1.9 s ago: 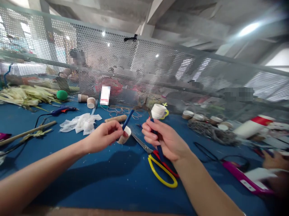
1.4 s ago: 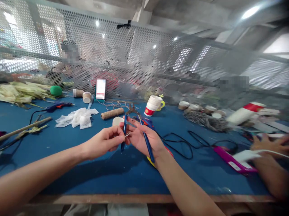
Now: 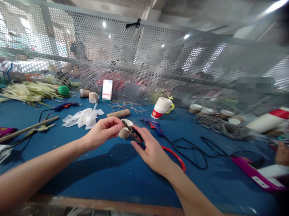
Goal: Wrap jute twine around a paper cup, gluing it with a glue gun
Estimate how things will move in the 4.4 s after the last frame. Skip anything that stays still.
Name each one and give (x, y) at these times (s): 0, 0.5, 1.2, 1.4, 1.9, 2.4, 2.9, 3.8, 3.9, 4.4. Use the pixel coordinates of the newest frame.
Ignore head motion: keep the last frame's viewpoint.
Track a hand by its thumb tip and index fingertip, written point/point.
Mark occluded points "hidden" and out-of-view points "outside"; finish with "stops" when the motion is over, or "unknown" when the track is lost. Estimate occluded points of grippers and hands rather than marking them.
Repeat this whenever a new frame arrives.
right hand: (132, 141)/(130, 126) (133, 142)/(130, 127) (133, 144)/(131, 128) (132, 143)/(131, 127) (133, 142)/(131, 127) (133, 143)/(131, 128) (133, 143)/(130, 129) (131, 143)/(129, 131) stops

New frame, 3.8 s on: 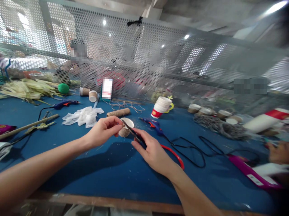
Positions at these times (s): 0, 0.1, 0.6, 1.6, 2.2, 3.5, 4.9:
blue-handled pliers: (135, 134) (134, 134) (134, 134) hidden hidden (142, 112) (142, 112)
thin metal wire: (121, 124) (121, 123) (121, 124) (117, 121) (121, 118) (124, 130) (123, 136)
left hand: (123, 126)/(122, 128) (123, 126)/(121, 128) (125, 126)/(121, 128) (120, 121)/(118, 124) (120, 122)/(119, 124) (131, 132)/(131, 128) (135, 126)/(130, 134)

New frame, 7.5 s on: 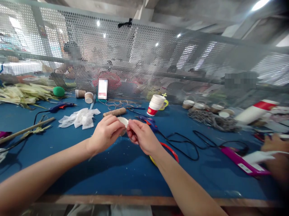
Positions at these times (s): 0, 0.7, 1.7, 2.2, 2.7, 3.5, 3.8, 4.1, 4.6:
thin metal wire: (124, 127) (125, 126) (125, 127) (120, 134) (118, 138) (124, 126) (120, 132) (116, 142) (121, 130)
right hand: (129, 119)/(129, 130) (129, 124)/(130, 129) (129, 122)/(130, 128) (132, 122)/(133, 127) (129, 121)/(133, 127) (132, 117)/(128, 126) (125, 124)/(128, 131) stops

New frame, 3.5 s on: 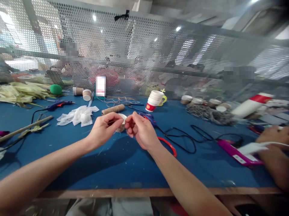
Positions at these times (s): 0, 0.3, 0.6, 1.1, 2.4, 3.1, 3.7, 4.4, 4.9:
thin metal wire: (123, 122) (118, 128) (115, 137) (119, 126) (123, 124) (121, 125) (124, 123) (122, 120) (117, 132)
left hand: (123, 120)/(123, 124) (123, 125)/(123, 128) (124, 125)/(122, 126) (123, 125)/(122, 125) (118, 127)/(121, 127) (125, 122)/(121, 129) (122, 123)/(125, 122) (123, 119)/(122, 124) (122, 122)/(120, 125)
right hand: (131, 113)/(127, 121) (124, 120)/(127, 127) (125, 120)/(128, 125) (125, 120)/(126, 124) (127, 120)/(131, 124) (126, 123)/(127, 127) (127, 119)/(130, 123) (131, 114)/(125, 121) (125, 118)/(127, 122)

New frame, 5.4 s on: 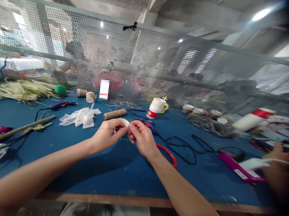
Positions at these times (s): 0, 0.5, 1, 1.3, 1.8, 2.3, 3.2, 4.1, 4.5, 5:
thin metal wire: (120, 128) (121, 137) (125, 128) (119, 138) (119, 137) (124, 130) (124, 129) (127, 128) (125, 128) (120, 127)
right hand: (129, 124)/(130, 128) (133, 122)/(134, 126) (130, 125)/(130, 128) (131, 126)/(131, 129) (131, 123)/(133, 128) (129, 122)/(128, 131) (125, 127)/(127, 133) (131, 123)/(133, 128) (128, 126)/(130, 131) (132, 119)/(128, 132)

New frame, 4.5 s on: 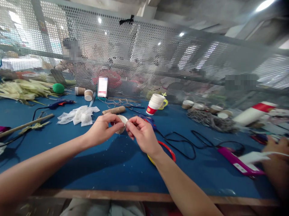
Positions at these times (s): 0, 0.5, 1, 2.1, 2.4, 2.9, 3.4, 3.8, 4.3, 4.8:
blue-handled pliers: (134, 108) (134, 108) (134, 108) (134, 108) (134, 108) (132, 108) (136, 95) (124, 118) (125, 125) (126, 127)
thin metal wire: (122, 124) (117, 123) (118, 130) (122, 126) (121, 125) (110, 116) (109, 109) (114, 113) (115, 115) (112, 119)
left hand: (123, 123)/(121, 128) (121, 123)/(119, 125) (124, 128)/(121, 129) (122, 127)/(120, 128) (120, 124)/(120, 128) (116, 117)/(114, 120) (113, 109)/(110, 114) (115, 110)/(113, 114) (116, 113)/(114, 118) (118, 117)/(117, 121)
right hand: (126, 122)/(128, 127) (130, 115)/(126, 128) (124, 122)/(127, 126) (124, 122)/(126, 126) (124, 119)/(124, 124) (132, 108)/(133, 106) (141, 99)/(142, 101) (131, 129)/(128, 129) (123, 130)/(120, 125) (122, 132)/(117, 126)

